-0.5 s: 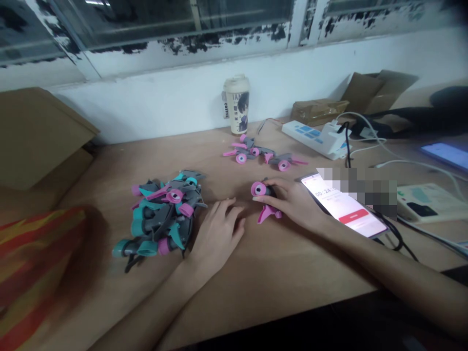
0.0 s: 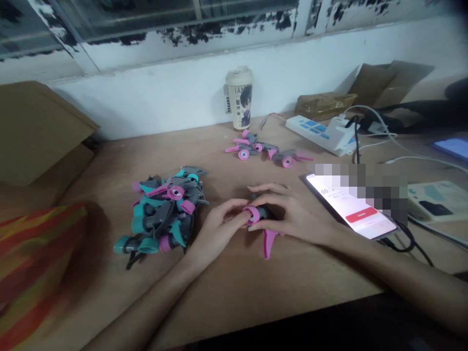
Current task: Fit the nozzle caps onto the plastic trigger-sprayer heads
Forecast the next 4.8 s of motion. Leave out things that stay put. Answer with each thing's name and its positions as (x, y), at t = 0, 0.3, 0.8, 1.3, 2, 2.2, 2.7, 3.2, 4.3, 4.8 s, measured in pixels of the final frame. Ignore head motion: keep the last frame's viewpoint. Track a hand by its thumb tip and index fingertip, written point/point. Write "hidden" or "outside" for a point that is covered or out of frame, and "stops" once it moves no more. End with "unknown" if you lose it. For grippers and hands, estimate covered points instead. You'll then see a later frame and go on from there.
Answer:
pink and gray trigger-sprayer head: (263, 219) (264, 229) (268, 229) (268, 229) (264, 223) (272, 210) (267, 211) (264, 215) stops
small white sealing washer: hidden hidden hidden hidden hidden (230, 196) (253, 205) (253, 209) (254, 215) (230, 196)
left hand: (250, 213)/(254, 203) (255, 223)/(259, 212) (260, 226)/(260, 218) (254, 221)/(258, 213) (248, 221)/(248, 226) (233, 201)/(232, 205) (247, 206)/(251, 215) (248, 213)/(243, 214) (249, 220)/(251, 218) (251, 216)/(253, 216)
right hand: (254, 229)/(249, 209) (254, 235)/(250, 217) (252, 236)/(249, 221) (254, 235)/(250, 220) (253, 223)/(252, 215) (258, 212)/(261, 200) (258, 215)/(255, 197) (255, 224)/(251, 202) (255, 225)/(252, 210) (253, 224)/(252, 208)

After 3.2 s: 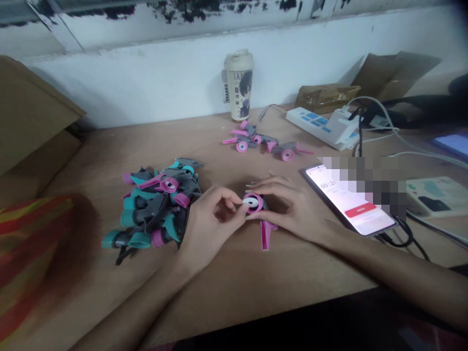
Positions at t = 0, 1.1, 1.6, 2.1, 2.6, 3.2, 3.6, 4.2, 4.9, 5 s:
pink and gray trigger-sprayer head: (261, 210) (264, 214) (264, 211) (220, 173) (170, 172) (188, 155) (185, 157) (181, 161) (189, 154) (187, 155)
small white sealing washer: (251, 203) (251, 209) (226, 189) (201, 168) hidden hidden hidden hidden hidden hidden
pile of teal, pink and gray sprayer heads: (156, 208) (156, 208) (156, 208) (156, 208) (156, 208) (156, 208) (156, 208) (158, 207) (161, 189) (162, 188)
left hand: (245, 207)/(240, 208) (246, 214)/(248, 212) (248, 211)/(251, 210) (253, 226)/(250, 233) (252, 228)/(251, 231) (252, 226)/(251, 230) (207, 157)/(210, 162) (173, 233)/(152, 198) (149, 202)/(143, 181) (152, 202)/(147, 181)
right hand: (252, 218)/(248, 196) (252, 219)/(250, 204) (250, 219)/(250, 202) (197, 182)/(202, 170) (122, 195)/(134, 166) (237, 156)/(231, 139) (225, 157)/(224, 143) (166, 173)/(173, 159) (172, 182)/(172, 153) (171, 184)/(170, 159)

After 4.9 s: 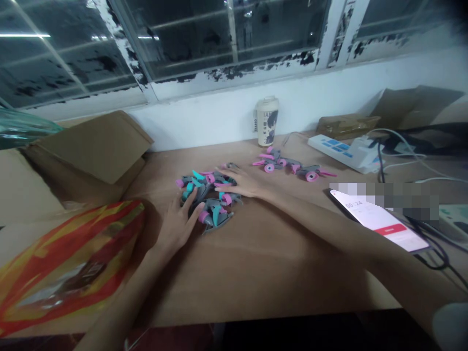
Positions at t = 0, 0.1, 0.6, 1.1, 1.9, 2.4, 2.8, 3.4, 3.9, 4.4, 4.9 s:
pink and gray trigger-sprayer head: (268, 165) (268, 165) (268, 165) (272, 166) (297, 210) (290, 217) (289, 223) (294, 222) (293, 223) (293, 226) (293, 216)
small white sealing washer: (268, 168) (268, 168) (268, 168) (269, 168) (294, 214) (284, 222) hidden hidden hidden hidden (290, 223)
left hand: (201, 206)/(196, 190) (203, 206)/(199, 190) (206, 201)/(202, 189) (257, 235)/(265, 227) (269, 214)/(276, 211) (287, 226)/(283, 217) (286, 232)/(287, 220) (284, 230)/(289, 220) (286, 231)/(290, 220) (282, 233)/(287, 226) (289, 225)/(286, 219)
right hand: (218, 192)/(216, 170) (218, 193)/(215, 175) (224, 184)/(220, 179) (270, 173)/(262, 161) (293, 226)/(296, 213) (286, 231)/(282, 218) (285, 237)/(282, 226) (285, 234)/(285, 224) (287, 234)/(286, 229) (286, 237)/(284, 230) (287, 229)/(291, 220)

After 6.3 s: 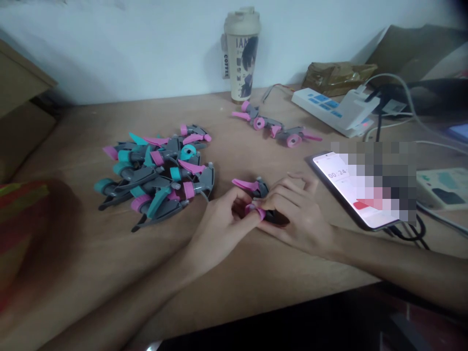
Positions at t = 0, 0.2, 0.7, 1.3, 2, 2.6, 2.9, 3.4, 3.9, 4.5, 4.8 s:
pink and gray trigger-sprayer head: (265, 207) (265, 206) (262, 196) (259, 196) (259, 198) (261, 183) (259, 187) (257, 194) stops
small white sealing washer: hidden hidden (259, 199) (259, 202) (257, 204) (241, 197) (247, 193) (261, 197) (260, 198) (257, 199) (255, 200)
left hand: (258, 212)/(255, 212) (261, 210)/(257, 210) (255, 215)/(254, 201) (257, 214)/(262, 201) (251, 211)/(255, 208) (234, 197)/(241, 196) (236, 199)/(250, 191) (249, 206)/(269, 200) (252, 207)/(261, 202) (253, 204)/(251, 202) (252, 206)/(250, 202)
right hand: (255, 217)/(262, 213) (254, 217)/(263, 213) (257, 209)/(259, 195) (260, 209)/(255, 194) (255, 216)/(252, 201) (261, 200)/(263, 182) (258, 207)/(260, 185) (256, 212)/(257, 190) (257, 212)/(258, 191) (255, 212)/(257, 194) (256, 211)/(255, 195)

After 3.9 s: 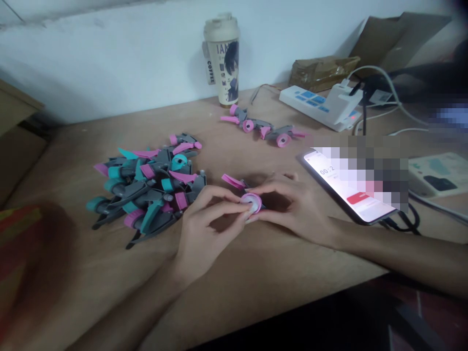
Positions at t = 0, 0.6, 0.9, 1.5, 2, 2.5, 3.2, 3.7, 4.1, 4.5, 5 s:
pink and gray trigger-sprayer head: (252, 199) (253, 197) (254, 197) (256, 204) (256, 195) (254, 199) (193, 166) (221, 172) stops
pink and gray trigger-sprayer head: (283, 136) (283, 136) (283, 136) (283, 136) (283, 136) (283, 136) (283, 136) (283, 136) (283, 136) (283, 138) (280, 212)
left hand: (245, 214)/(252, 209) (246, 210)/(244, 208) (245, 212)/(243, 209) (246, 217)/(247, 216) (241, 212)/(248, 212) (243, 214)/(253, 210) (253, 230)/(245, 238) (251, 231)/(248, 237) (250, 229)/(249, 232) (251, 228)/(250, 232) (252, 223)/(251, 220)
right hand: (250, 218)/(249, 197) (249, 218)/(249, 200) (249, 218)/(247, 202) (250, 226)/(243, 207) (253, 219)/(249, 198) (251, 223)/(247, 201) (159, 187)/(163, 163) (225, 167)/(219, 155) (287, 137)/(275, 134) (281, 136)/(277, 139) (275, 211)/(268, 197)

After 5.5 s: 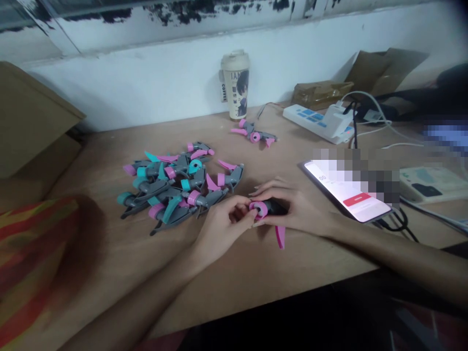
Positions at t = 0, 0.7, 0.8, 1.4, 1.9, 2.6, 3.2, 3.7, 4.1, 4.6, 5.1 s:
pink and gray trigger-sprayer head: (272, 212) (271, 213) (272, 213) (271, 213) (270, 213) (270, 207) (276, 202) (273, 206) (275, 208) (277, 211) (275, 195)
small white sealing washer: (258, 210) hidden hidden hidden hidden hidden (257, 201) (259, 205) (263, 208) (264, 200) (266, 193)
left hand: (257, 212)/(257, 210) (258, 216)/(258, 213) (257, 216)/(258, 212) (250, 210)/(251, 208) (250, 211)/(248, 216) (247, 210)/(248, 216) (246, 203)/(247, 212) (253, 208)/(248, 206) (257, 212)/(259, 207) (258, 216)/(261, 214) (250, 204)/(255, 193)
right hand: (259, 224)/(252, 203) (259, 222)/(249, 205) (259, 220)/(251, 205) (261, 212)/(257, 203) (261, 211)/(256, 203) (260, 212)/(257, 203) (259, 214)/(261, 197) (261, 221)/(256, 200) (262, 223)/(259, 202) (260, 226)/(260, 206) (264, 206)/(265, 190)

